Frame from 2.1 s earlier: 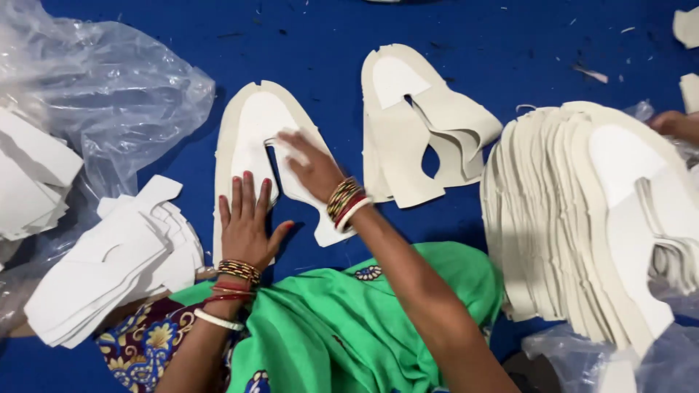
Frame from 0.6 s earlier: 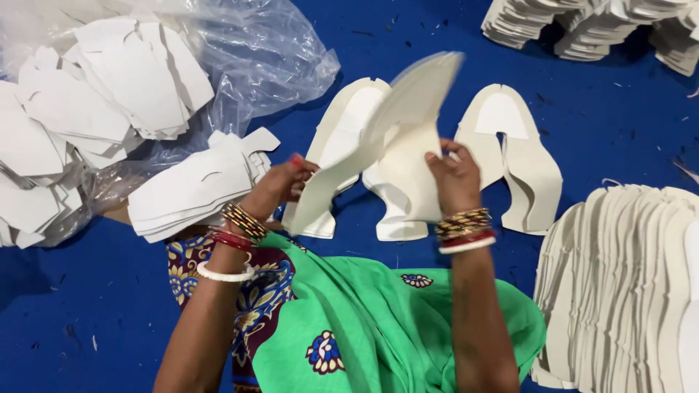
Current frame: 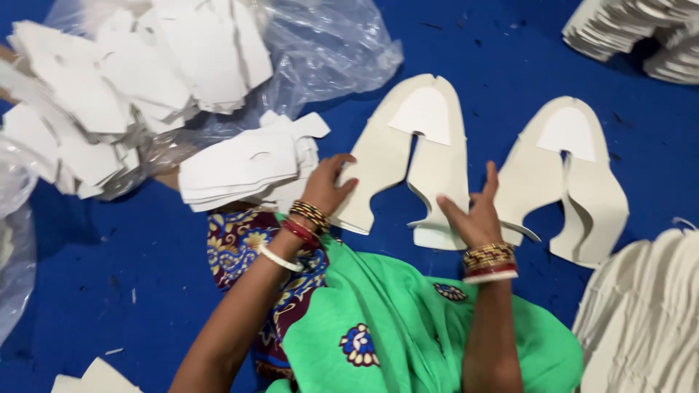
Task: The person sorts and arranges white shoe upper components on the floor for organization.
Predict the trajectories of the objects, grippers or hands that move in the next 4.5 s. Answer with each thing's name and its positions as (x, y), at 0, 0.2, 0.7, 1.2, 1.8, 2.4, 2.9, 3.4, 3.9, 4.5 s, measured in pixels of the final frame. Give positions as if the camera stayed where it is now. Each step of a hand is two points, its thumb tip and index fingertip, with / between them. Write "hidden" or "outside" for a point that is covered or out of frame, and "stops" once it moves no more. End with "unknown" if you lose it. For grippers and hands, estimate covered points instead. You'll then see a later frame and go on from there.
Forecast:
white side lining piece: (238, 162) (238, 162) (238, 162) (238, 162) (238, 162) (241, 168) (217, 167) (601, 150) (462, 176) (456, 165)
left hand: (356, 182)/(352, 160) (359, 180)/(356, 160) (332, 177)/(327, 157) (339, 193)/(342, 168) (320, 184)/(311, 156) (252, 176)/(236, 146) (258, 159)/(200, 119) (443, 174)/(457, 140) (420, 142)/(442, 100) (418, 134)/(441, 109)
right hand: (437, 197)/(490, 163) (438, 197)/(469, 170) (397, 193)/(413, 160) (405, 171)/(420, 141) (412, 177)/(418, 153) (437, 169)/(429, 160) (374, 197)/(347, 192) (580, 173)/(583, 157) (468, 177)/(477, 171) (460, 173)/(472, 166)

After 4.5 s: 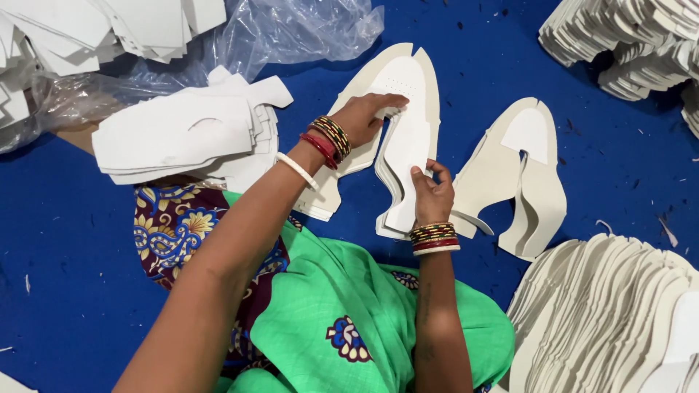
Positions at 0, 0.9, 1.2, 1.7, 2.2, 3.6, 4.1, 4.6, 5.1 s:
white side lining piece: (411, 159) (404, 159) (405, 158) (403, 157) (402, 155) (405, 161) (385, 152) stops
white side lining piece: (142, 13) (142, 13) (142, 13) (142, 13) (142, 13) (142, 13) (142, 13) (142, 13) outside
left hand: (378, 121)/(407, 99) (381, 124)/(406, 108) (385, 160)/(406, 111) (382, 161)/(407, 87) (396, 120)/(405, 84) (391, 145)/(406, 115) (380, 144)/(394, 110) (338, 92)/(350, 68) outside
right hand: (413, 168)/(425, 162) (412, 167)/(425, 161) (412, 165)/(424, 160) (410, 164)/(421, 160) (411, 159)/(421, 158) (383, 205)/(411, 204) (357, 197)/(404, 168) (361, 138)/(379, 105) (361, 135)/(379, 102)

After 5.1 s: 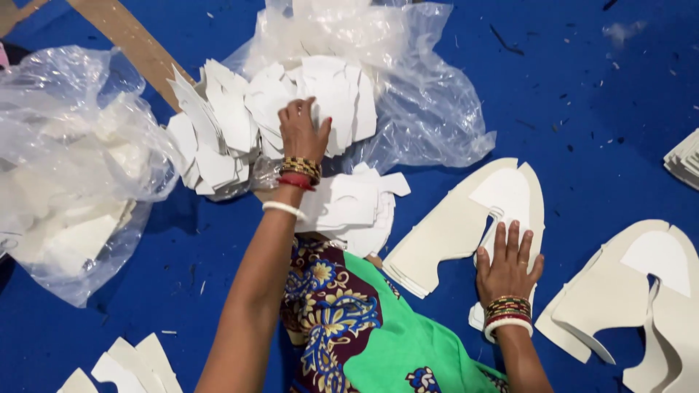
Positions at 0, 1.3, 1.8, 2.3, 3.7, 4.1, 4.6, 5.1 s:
white side lining piece: (325, 100) (338, 169) (449, 277) (443, 261) (454, 256) (453, 257) (458, 260) (459, 260)
left hand: (331, 121)/(318, 100) (319, 167)/(332, 156) (427, 319)/(460, 304) (433, 258)/(432, 222) (436, 246)/(449, 228) stops
right hand: (482, 250)/(502, 224) (472, 251)/(496, 226) (475, 265)/(438, 256) (468, 280)/(495, 258) (469, 270)/(464, 252) (486, 274)/(496, 252) (486, 274)/(496, 250) (484, 274)/(498, 246)

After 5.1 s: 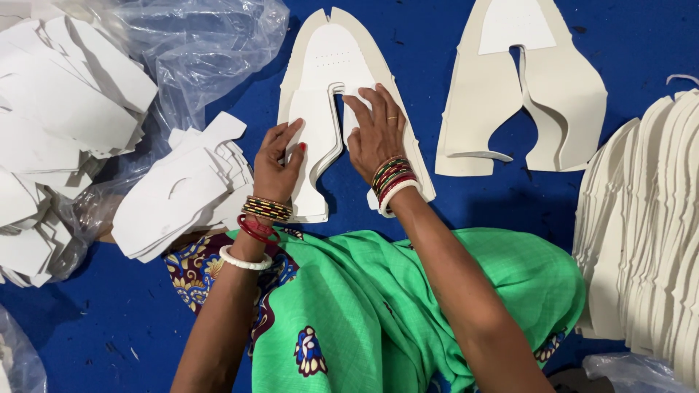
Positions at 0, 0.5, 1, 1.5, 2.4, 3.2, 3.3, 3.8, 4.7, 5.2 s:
left hand: (302, 148)/(301, 121) (304, 150)/(302, 122) (303, 153)/(296, 124) (304, 153)/(299, 124) (313, 154)/(293, 115) (307, 191)/(305, 172) (308, 191)/(306, 174) (314, 188)/(304, 171) (323, 143)/(311, 96) (350, 136)/(330, 92)
right hand: (359, 134)/(349, 98) (359, 135)/(346, 95) (359, 134)/(345, 94) (358, 134)/(345, 94) (327, 134)/(321, 93) (328, 126)/(322, 87) (329, 126)/(322, 87) (327, 125)/(321, 86) (329, 128)/(318, 90) (546, 47)/(579, 28)

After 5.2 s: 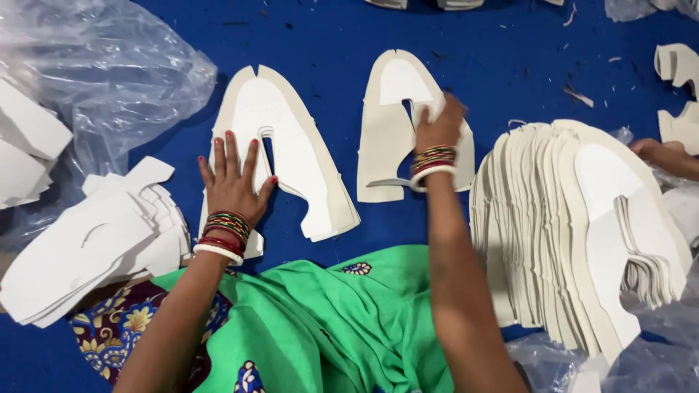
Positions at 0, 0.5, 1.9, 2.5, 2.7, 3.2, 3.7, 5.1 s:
cream shoe upper with white toe patch: (408, 122) (415, 116) (272, 154) (258, 164) (256, 155) stops
white side lining piece: (79, 249) (79, 249) (79, 249) (79, 249) (79, 249) (77, 258) (72, 262) (325, 154)
left hand: (275, 179)/(254, 139) (283, 193)/(252, 132) (251, 199)/(216, 163) (255, 240)/(206, 192) (104, 243)/(73, 223) (38, 290)/(44, 273) (146, 288)/(122, 264) (270, 137)/(274, 112)
right hand: (423, 109)/(441, 97) (446, 115)/(464, 102) (244, 156)/(236, 118) (249, 147)/(234, 116) (220, 154)/(202, 129) (132, 244)/(113, 242) (108, 240)/(100, 241) (327, 153)/(330, 146)

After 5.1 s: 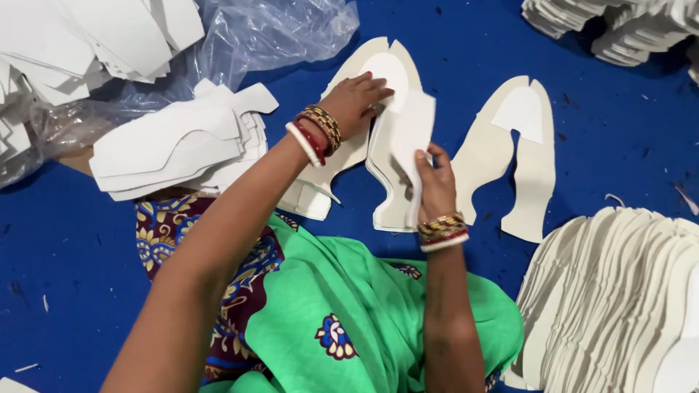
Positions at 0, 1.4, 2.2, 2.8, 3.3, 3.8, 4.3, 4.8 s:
white side lining piece: (413, 151) (396, 143) (390, 138) (390, 134) (391, 132) (390, 133) (392, 143) (392, 143)
left hand: (376, 111)/(393, 90) (369, 114)/(387, 105) (368, 146)/(379, 93) (370, 145)/(380, 92) (371, 142)/(382, 89) (370, 141)/(381, 90) (371, 144)/(384, 92) (335, 144)/(336, 94)
right hand: (424, 153)/(425, 146) (406, 156)/(415, 151) (390, 205)/(409, 165) (396, 200)/(401, 179) (387, 199)/(397, 178) (383, 195)/(394, 182) (360, 181)/(392, 140) (367, 126)/(385, 86)

